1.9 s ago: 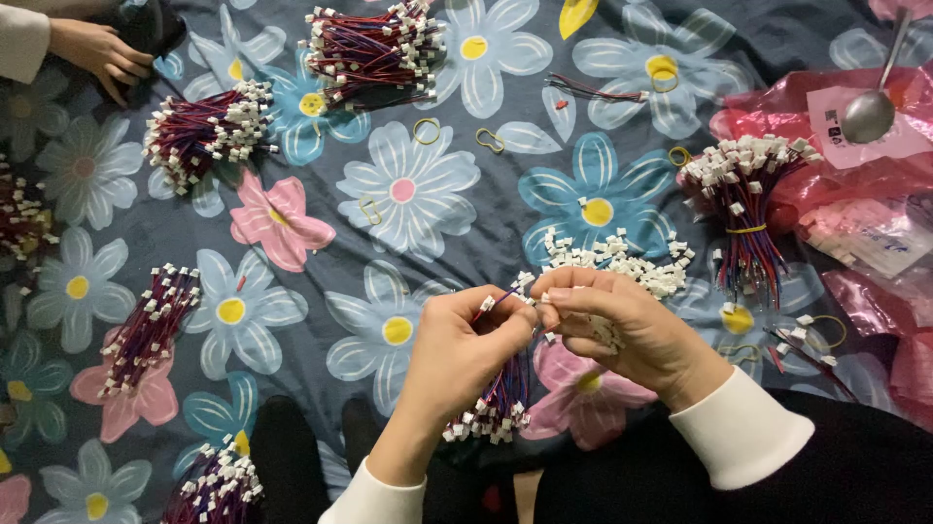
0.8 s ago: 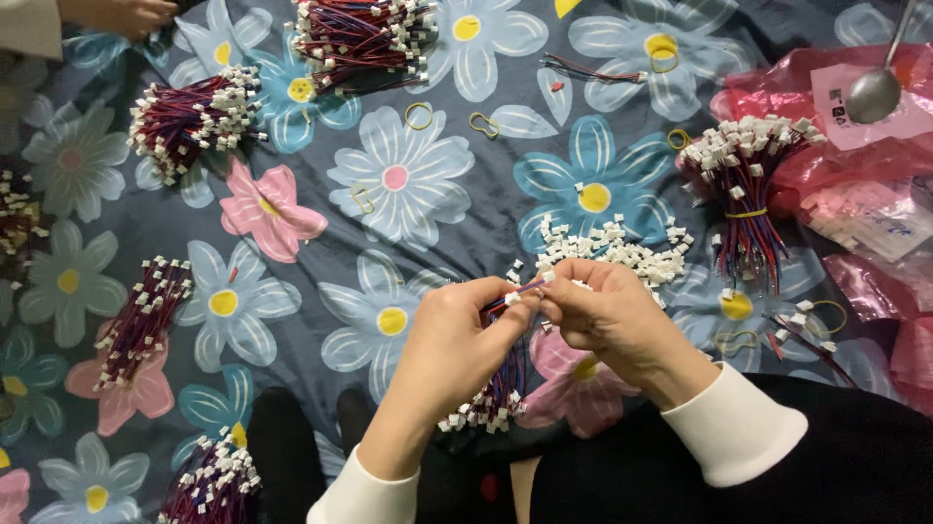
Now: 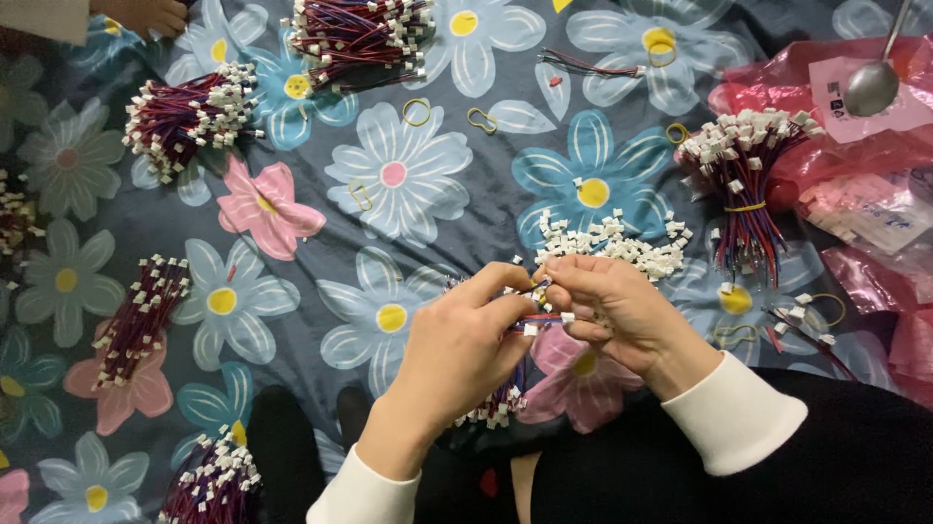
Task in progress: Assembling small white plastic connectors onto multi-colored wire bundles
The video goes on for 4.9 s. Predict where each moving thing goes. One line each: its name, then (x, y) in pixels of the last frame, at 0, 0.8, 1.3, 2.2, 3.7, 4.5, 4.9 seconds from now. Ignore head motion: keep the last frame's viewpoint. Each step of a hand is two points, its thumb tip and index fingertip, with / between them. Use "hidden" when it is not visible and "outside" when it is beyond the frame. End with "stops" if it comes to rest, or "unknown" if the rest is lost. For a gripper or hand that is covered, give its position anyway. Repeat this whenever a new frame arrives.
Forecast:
small bunch of wires with white connectors: hidden (487, 289) (486, 295) (447, 325) (463, 310) stops
handful of white plastic connectors: (595, 314) (579, 282) (574, 286) hidden (593, 329) (596, 332) (584, 301)
red and blue wire lead: (534, 319) (514, 272) (513, 272) hidden hidden hidden hidden
red and blue wire lead: hidden hidden hidden (480, 309) (494, 304) (469, 380) (467, 382)
left hand: (522, 333)/(530, 315) (518, 303)/(520, 308) (524, 295)/(525, 310) (507, 345)/(499, 347) (515, 318)/(517, 325) (518, 325)/(522, 335) (517, 324)/(522, 332)
right hand: (540, 257)/(548, 277) (536, 272)/(539, 292) (530, 274)/(528, 288) (500, 365)/(494, 364) (541, 294)/(515, 293) (542, 300)/(520, 287) (541, 308)/(524, 295)

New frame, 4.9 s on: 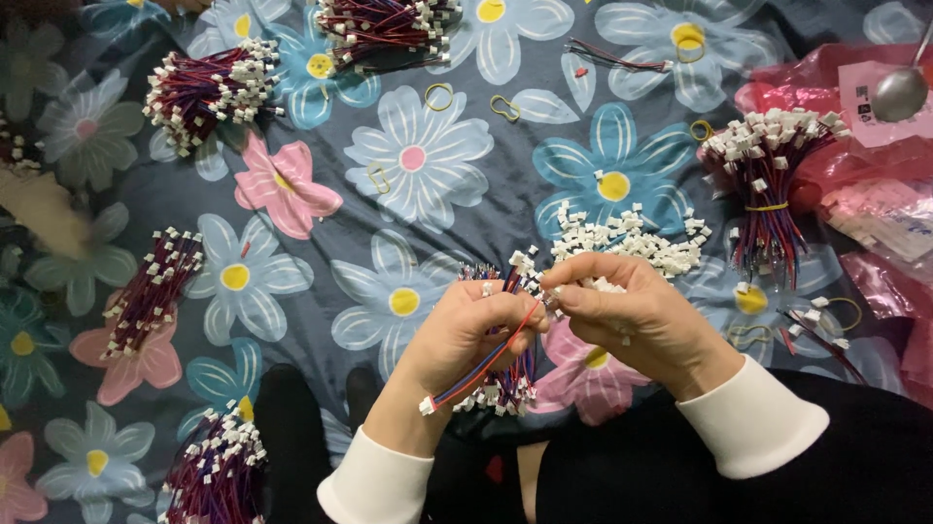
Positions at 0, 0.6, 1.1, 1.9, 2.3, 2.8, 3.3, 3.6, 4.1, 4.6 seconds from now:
small bunch of wires with white connectors: (488, 290) (486, 288) (490, 290) (487, 291) (486, 289) (488, 286) (446, 287) (456, 308) (415, 302) (457, 293)
red and blue wire lead: (484, 365) (486, 365) (526, 315) (513, 276) (513, 269) (515, 270) hidden hidden hidden hidden
red and blue wire lead: hidden hidden hidden hidden hidden hidden hidden hidden (458, 289) (507, 269)
left hand: (538, 310)/(542, 319) (541, 309)/(540, 316) (550, 307)/(550, 318) (537, 289)/(538, 290) (523, 299)/(525, 302) (524, 300)/(523, 305) (455, 294)/(457, 307) (465, 323)/(454, 325) (467, 318)/(459, 337) (511, 305)/(506, 306)
right hand: (561, 296)/(545, 283) (556, 295)/(539, 280) (558, 291)/(547, 275) (554, 278)/(545, 268) (553, 279)/(544, 268) (553, 290)/(542, 279) (574, 241)/(540, 244) (538, 286)/(523, 290) (507, 344)/(496, 353) (517, 334)/(498, 324)

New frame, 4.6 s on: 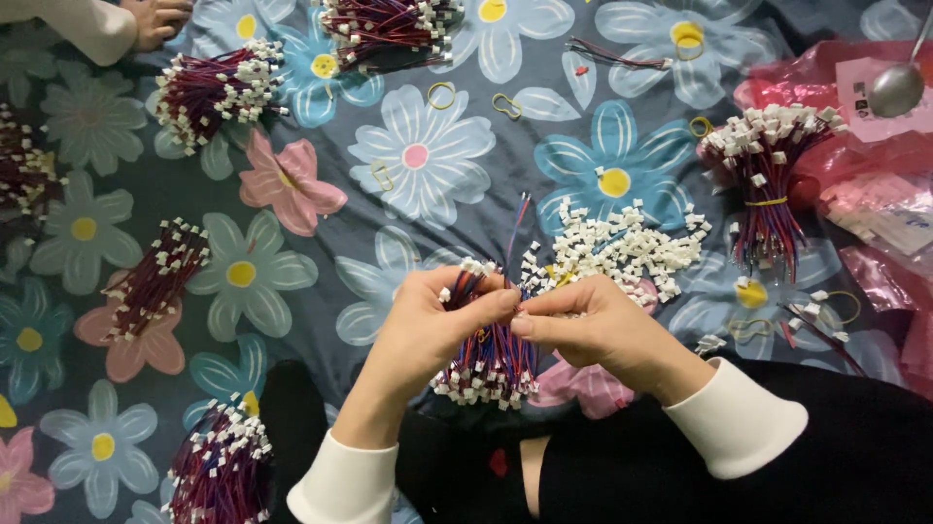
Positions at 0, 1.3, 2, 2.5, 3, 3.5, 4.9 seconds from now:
small bunch of wires with white connectors: (462, 285) (474, 266) (492, 284) (494, 280) (486, 274) (495, 276) (473, 273)
handful of white plastic connectors: hidden hidden hidden (624, 283) (608, 314) (612, 311) (605, 280)
red and blue wire lead: (512, 262) (519, 285) (543, 282) (544, 281) (532, 289) (541, 288) (533, 287)
left hand: (515, 297)/(511, 298) (510, 260)/(514, 274) (541, 290)/(540, 293) (541, 282)/(529, 308) (529, 285)/(523, 296) (541, 294)/(536, 306) (533, 286)/(525, 290)
right hand: (521, 327)/(503, 317) (543, 299)/(517, 307) (569, 263)/(551, 267) (564, 261)/(547, 277) (562, 257)/(548, 262) (559, 273)/(544, 264) (556, 286)/(553, 271)

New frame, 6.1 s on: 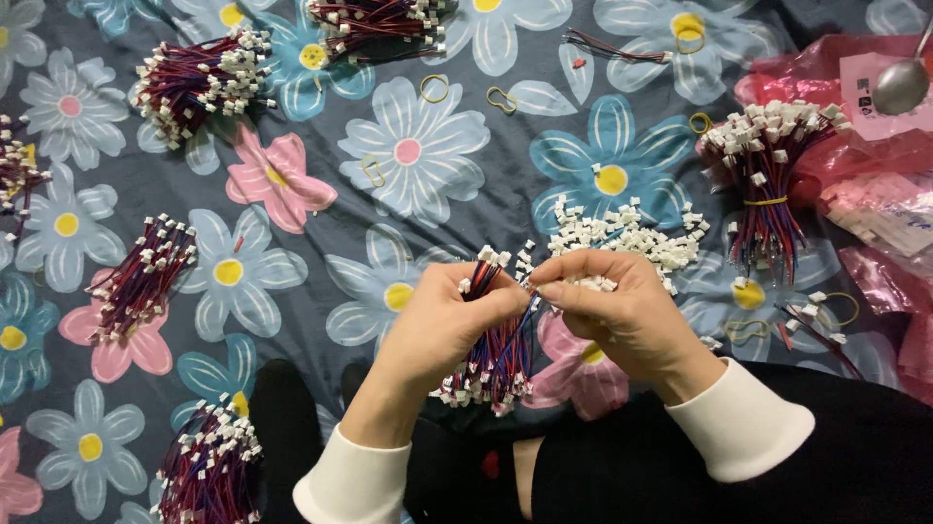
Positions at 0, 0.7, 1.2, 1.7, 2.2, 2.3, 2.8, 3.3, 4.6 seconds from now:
small bunch of wires with white connectors: (483, 275) (430, 323) (452, 289) (450, 289) (476, 284) (458, 274) (473, 282) (486, 290) (488, 291)
handful of white plastic connectors: (595, 285) hidden hidden hidden hidden hidden (608, 316) (619, 325) (603, 287)
red and blue wire lead: hidden hidden (487, 311) (527, 270) (514, 276) (510, 279) (529, 282) (544, 297) (540, 304)
left hand: (529, 300)/(522, 309) (446, 340)/(432, 335) (495, 305)/(485, 312) (505, 291)/(496, 309) (516, 292)/(512, 299) (502, 271)/(498, 281) (526, 287)/(512, 302) (533, 298)/(529, 303) (529, 307)/(525, 314)
right hand: (545, 293)/(539, 278) (542, 266)/(526, 272) (493, 372)/(484, 382) (540, 326)/(508, 332) (525, 333)/(515, 348) (514, 347)/(542, 372) (554, 273)/(535, 264) (557, 269)/(540, 280) (557, 277)/(544, 286)

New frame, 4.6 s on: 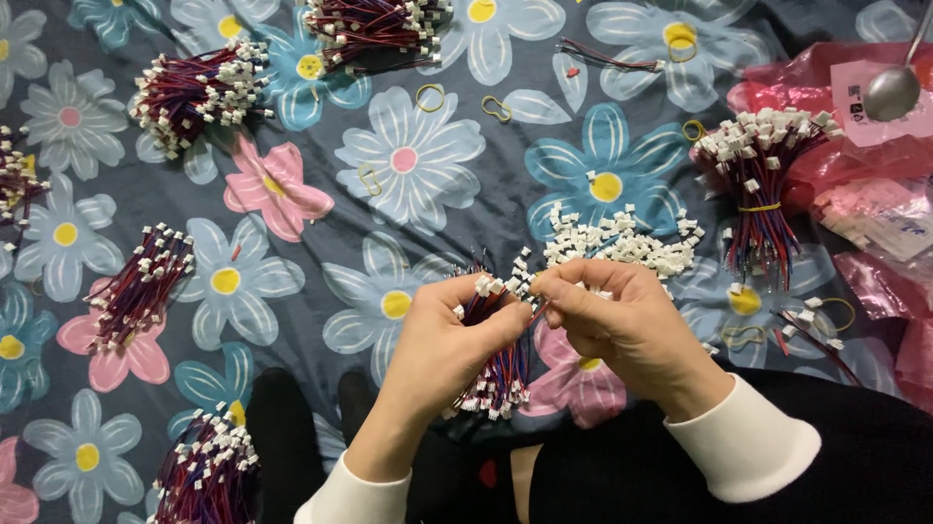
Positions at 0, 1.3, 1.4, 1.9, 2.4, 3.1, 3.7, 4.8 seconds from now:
small bunch of wires with white connectors: (483, 300) (487, 297) (487, 296) (487, 297) (488, 302) (485, 292) (487, 302) (506, 310)
handful of white plastic connectors: (598, 295) (607, 323) (607, 322) (608, 328) (604, 327) (598, 303) (597, 296) (591, 290)
left hand: (523, 316)/(519, 324) (535, 318)/(526, 322) (538, 319)/(526, 325) (538, 321)/(526, 324) (539, 327)/(521, 333) (535, 320)/(521, 322) (522, 313)/(522, 312) (514, 321)/(510, 310)

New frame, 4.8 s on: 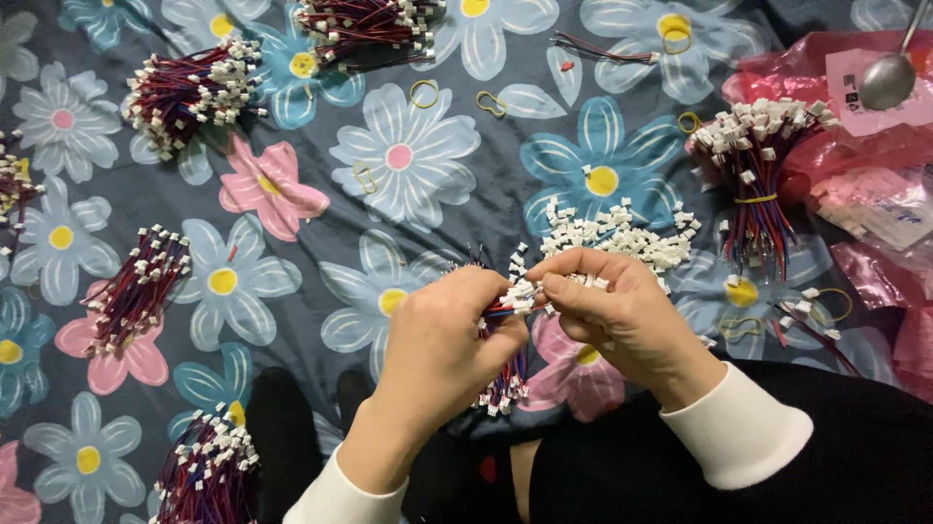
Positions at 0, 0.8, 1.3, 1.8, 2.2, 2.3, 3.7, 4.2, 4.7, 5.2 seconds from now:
small bunch of wires with white connectors: (503, 306) (460, 281) (449, 274) (480, 287) (478, 286) (480, 286) (409, 280) (424, 274) (416, 265) (465, 296)
handful of white plastic connectors: (588, 284) (584, 290) (587, 281) (589, 279) (590, 284) (588, 283) hidden hidden hidden (594, 320)
red and blue wire lead: (534, 298) (513, 298) (514, 298) (503, 351) (523, 308) (524, 309) hidden hidden hidden hidden
red and blue wire lead: hidden hidden hidden hidden hidden hidden (463, 313) (479, 310) (480, 317) (514, 290)
left hand: (511, 317)/(507, 305) (495, 279)/(492, 291) (498, 278)/(498, 288) (520, 301)/(519, 308) (518, 301)/(513, 312) (520, 301)/(513, 314) (463, 290)/(454, 300) (477, 262)/(478, 272) (463, 256)/(466, 260) (509, 306)/(511, 316)
right hand: (545, 284)/(534, 280) (539, 294)/(527, 295) (544, 287)/(533, 283) (547, 282)/(535, 273) (544, 289)/(535, 279) (545, 289)/(535, 281) (473, 363)/(463, 366) (496, 354)/(487, 358) (494, 361)/(485, 367) (541, 277)/(522, 280)

